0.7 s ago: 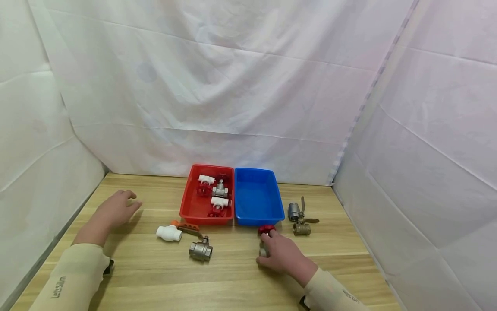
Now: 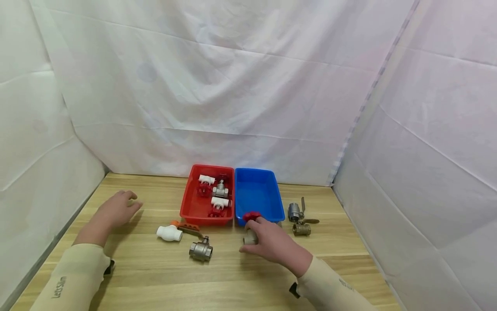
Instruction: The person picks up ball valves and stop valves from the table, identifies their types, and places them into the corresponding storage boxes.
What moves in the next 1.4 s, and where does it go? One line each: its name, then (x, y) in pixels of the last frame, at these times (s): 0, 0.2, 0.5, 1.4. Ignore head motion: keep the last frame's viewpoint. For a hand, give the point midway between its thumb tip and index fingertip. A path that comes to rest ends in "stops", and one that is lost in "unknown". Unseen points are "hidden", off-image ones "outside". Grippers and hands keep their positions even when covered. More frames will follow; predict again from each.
beige stop valve with red handwheel: (251, 233) (243, 225) (232, 214) (208, 183)
right hand: (241, 244) (233, 237) (223, 226) (197, 196)

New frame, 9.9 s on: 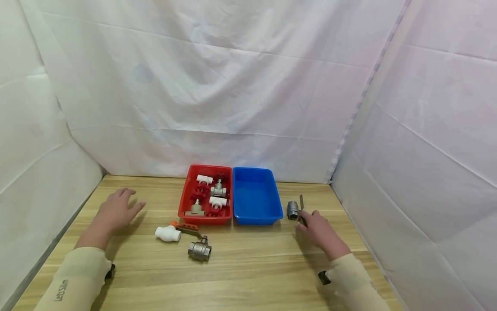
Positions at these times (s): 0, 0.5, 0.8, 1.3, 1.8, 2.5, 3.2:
brass ball valve with brown lever: (303, 220) (298, 208) (294, 202) (284, 190) (273, 177) (262, 164) hidden
right hand: (297, 222) (292, 210) (288, 206) (277, 194) (266, 183) (255, 167) unknown

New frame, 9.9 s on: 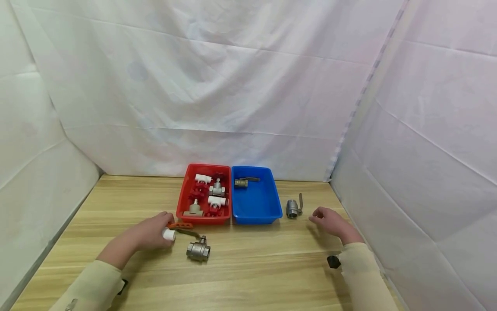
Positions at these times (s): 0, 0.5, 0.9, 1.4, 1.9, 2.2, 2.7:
white ball valve with orange lever: (167, 234) (162, 236) (166, 234) (187, 219) (217, 204) (232, 193) hidden
left hand: (170, 237) (165, 241) (168, 242) (195, 222) (227, 209) (239, 198) unknown

